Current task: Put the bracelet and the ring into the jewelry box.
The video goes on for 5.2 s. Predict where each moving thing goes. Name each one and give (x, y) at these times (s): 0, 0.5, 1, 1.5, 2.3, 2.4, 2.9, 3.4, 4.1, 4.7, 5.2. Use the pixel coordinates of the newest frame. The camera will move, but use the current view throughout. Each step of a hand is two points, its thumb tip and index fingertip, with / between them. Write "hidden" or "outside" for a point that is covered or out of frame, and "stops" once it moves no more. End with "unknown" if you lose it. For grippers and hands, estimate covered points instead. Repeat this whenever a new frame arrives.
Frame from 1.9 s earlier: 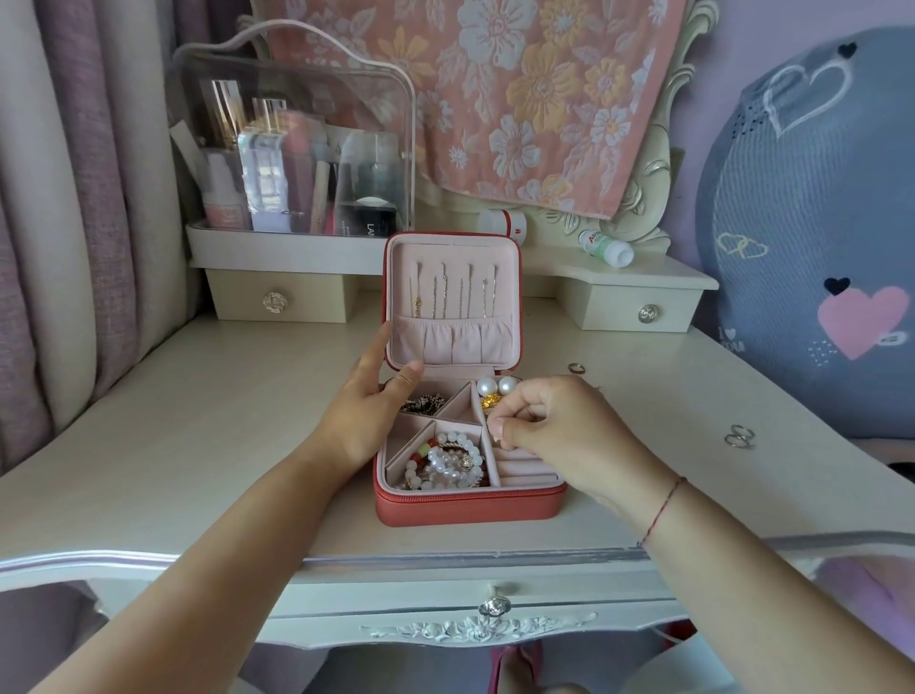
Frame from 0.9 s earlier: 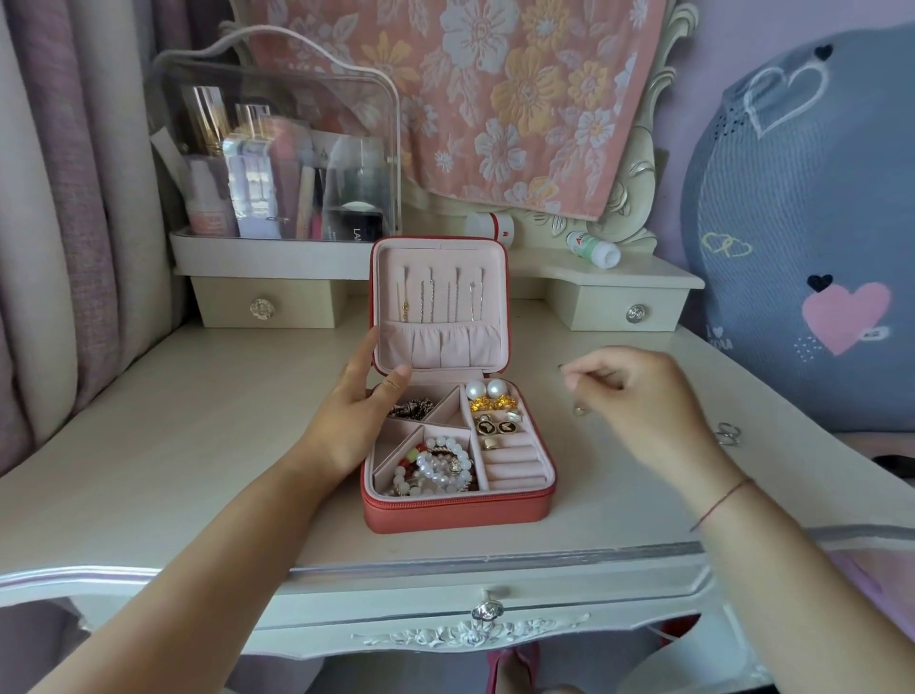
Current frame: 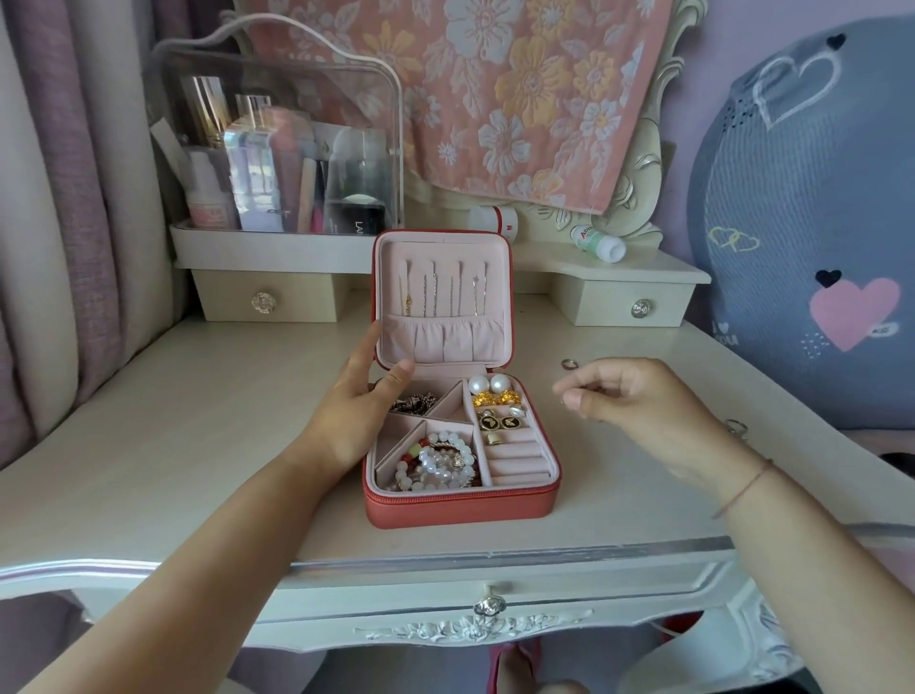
small gold stud earring: (559, 392) (509, 434) (510, 433) (523, 437) stops
gold ring: hidden hidden hidden hidden (588, 385) (590, 379) (489, 432) (490, 453) stops
thin rose-gold ring: (569, 363) (569, 363) (569, 363) (569, 363) (569, 363) (569, 363) (569, 363) (569, 363) (569, 363) (568, 363) (544, 382)
right hand: (564, 399)/(556, 394) (510, 433)/(505, 430) (501, 429)/(505, 427) (530, 406)/(534, 408) (584, 393)/(583, 390) (590, 384)/(587, 384) (496, 440)/(495, 431) (504, 454)/(490, 451) (583, 354)/(578, 356) (561, 367)/(566, 361) (550, 380)/(546, 378)

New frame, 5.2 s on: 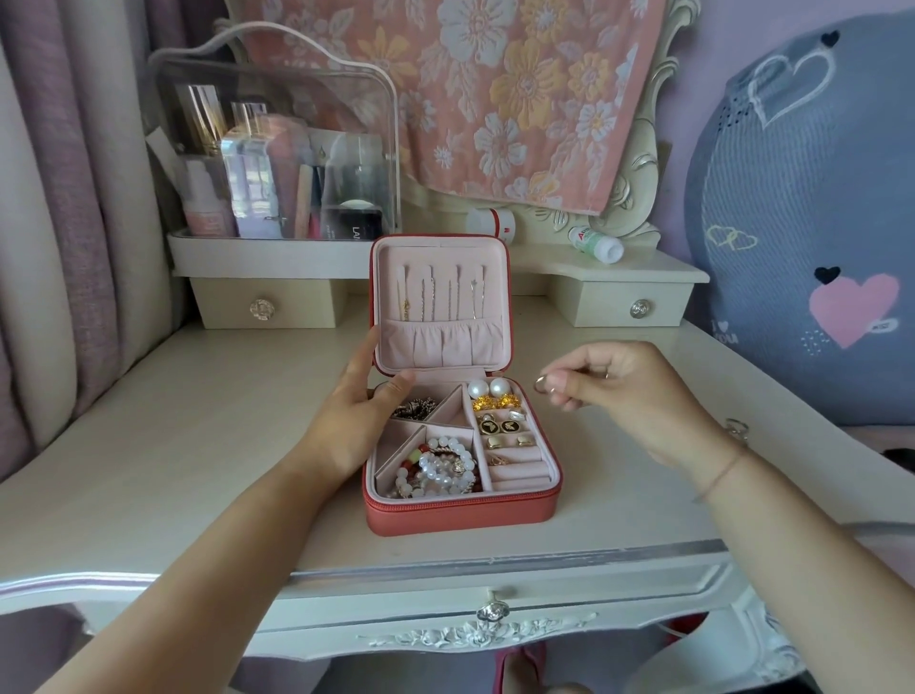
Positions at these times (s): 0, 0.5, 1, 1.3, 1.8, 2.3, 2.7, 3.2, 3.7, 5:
thin rose-gold ring: (543, 385) (519, 454) stops
silver ring: (734, 436) (734, 436) (734, 436) (734, 436) (734, 436) (715, 443) (649, 483) (636, 530) (617, 504) (497, 471)
right hand: (549, 382)/(546, 380) (515, 454)/(519, 451) (513, 449)/(514, 448) (638, 401)/(632, 393) (730, 445)/(742, 421) (714, 451)/(709, 453) (639, 522)/(624, 477) (622, 546)/(614, 506) (624, 504)/(612, 503) (493, 463)/(496, 466)

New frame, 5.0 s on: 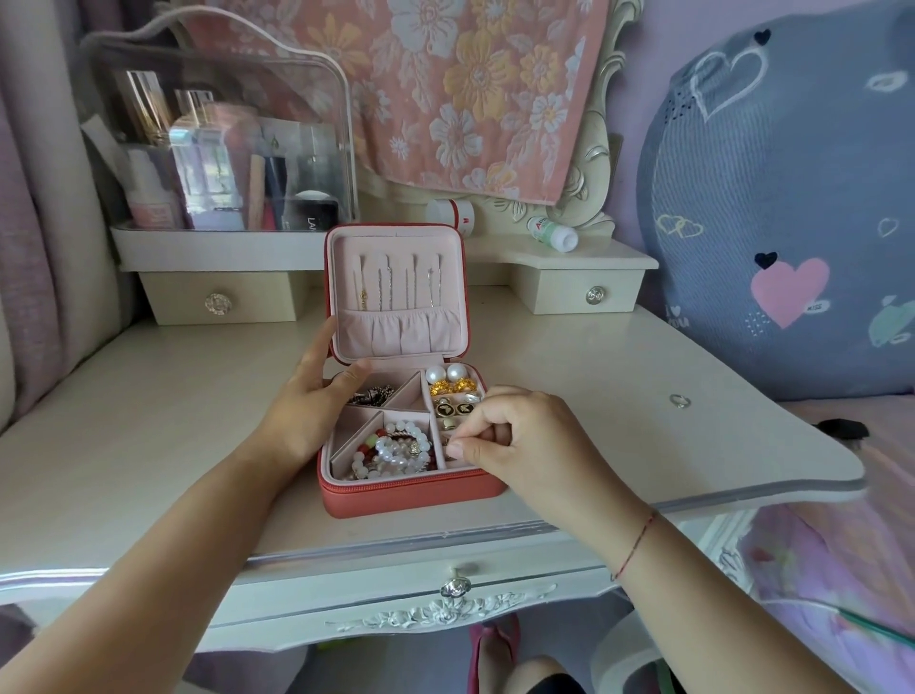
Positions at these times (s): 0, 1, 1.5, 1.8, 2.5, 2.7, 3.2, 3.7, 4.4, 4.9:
silver ring: (679, 401) (610, 454) (567, 486) (567, 521) (484, 428) (476, 434) (476, 442) (480, 447) (488, 451) (488, 451)
left hand: (373, 359)/(349, 307) (365, 359)/(349, 312) (375, 359)/(351, 309) (373, 361)/(352, 311) (377, 361)/(351, 310) (375, 361)/(352, 308) (375, 362)/(348, 310) (375, 361)/(348, 309) (326, 313)/(358, 329) (295, 313)/(354, 315)
right hand: (446, 443)/(449, 445) (635, 449)/(621, 440) (568, 531)/(560, 478) (568, 526)/(564, 505) (496, 417)/(486, 417) (483, 426)/(482, 430) (480, 440)/(476, 442) (506, 446)/(480, 434) (508, 309)/(484, 322) (503, 306)/(447, 316)

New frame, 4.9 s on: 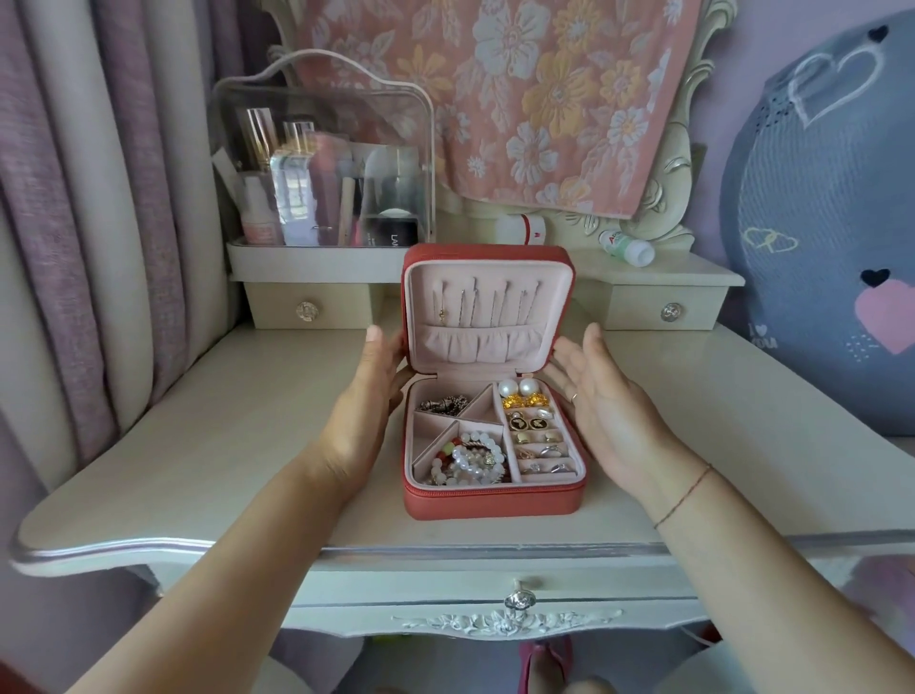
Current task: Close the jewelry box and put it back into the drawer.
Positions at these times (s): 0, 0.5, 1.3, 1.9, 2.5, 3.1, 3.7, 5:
red jewelry box: (490, 415) (495, 434) (468, 435) (445, 427) (445, 427) (445, 426) (469, 423) (494, 428)
left hand: (384, 325)/(434, 328) (409, 365)/(458, 377) (420, 397)/(429, 380) (405, 382)/(402, 365) (393, 376)/(398, 363) (395, 375)/(397, 364) (395, 392)/(428, 384) (441, 480)/(412, 470)
right hand: (583, 326)/(524, 333) (589, 374)/(528, 373) (550, 420)/(516, 429) (542, 429)/(506, 384) (554, 421)/(556, 434) (433, 515)/(437, 523) (454, 499)/(445, 487) (489, 456)/(496, 415)

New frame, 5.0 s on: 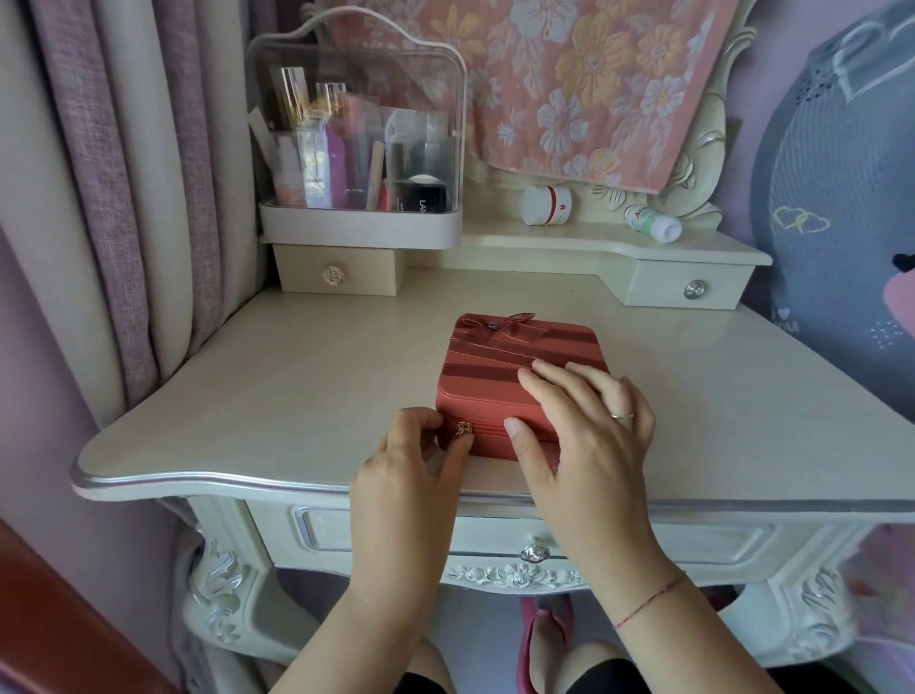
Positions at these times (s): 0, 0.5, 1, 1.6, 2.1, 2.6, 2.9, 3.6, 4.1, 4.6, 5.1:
red jewelry box: (520, 385) (520, 384) (535, 387) (553, 387) (554, 386) (554, 387) (544, 384) (548, 392) stops
wide white vanity drawer: (532, 539) (532, 539) (532, 539) (532, 539) (532, 539) (532, 539) (532, 539) (532, 539) (543, 592) outside outside
left hand: (467, 432)/(440, 422) (445, 435)/(445, 436) (464, 439)/(468, 450) (458, 397)/(457, 404) (450, 350)/(445, 353) (502, 343)/(496, 337) (473, 325)/(503, 339) (440, 600)/(458, 561) (485, 590)/(471, 522) outside outside
right hand: (516, 410)/(523, 373) (489, 418)/(503, 373) (523, 399)/(528, 380) (517, 399)/(540, 382) (515, 398)/(536, 384) (614, 376)/(639, 345) (592, 407)/(621, 356) (547, 588)/(540, 543) (547, 657)/(539, 615) outside outside

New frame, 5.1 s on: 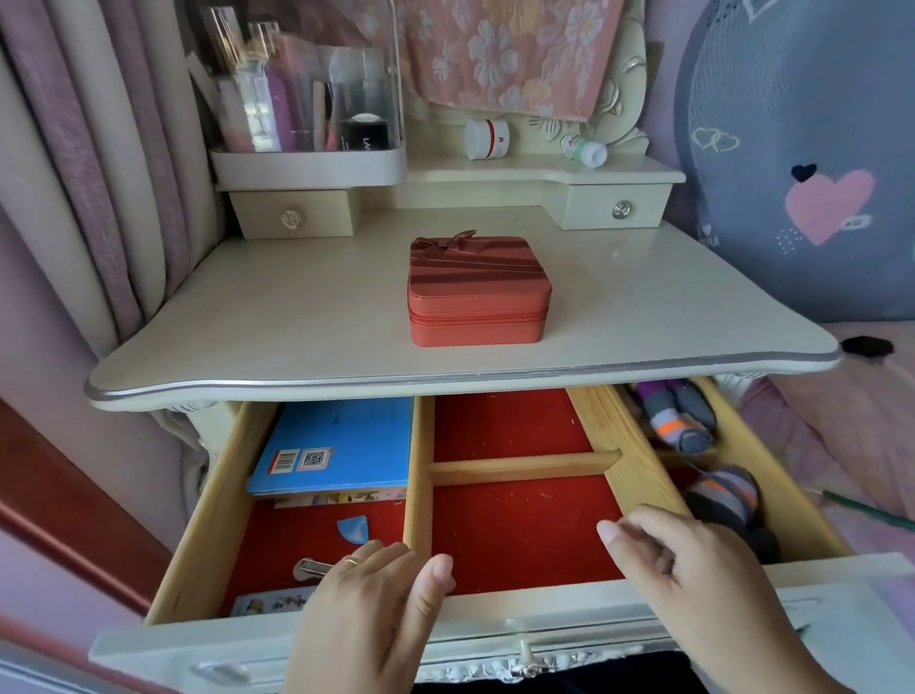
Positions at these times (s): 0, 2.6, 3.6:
wide white vanity drawer: (522, 630) (519, 589) (485, 413)
left hand: (447, 550)/(442, 603) (465, 600)/(434, 417) (404, 408)/(418, 361)
right hand: (594, 530)/(625, 570) (562, 544)/(584, 405) (560, 384)/(573, 345)

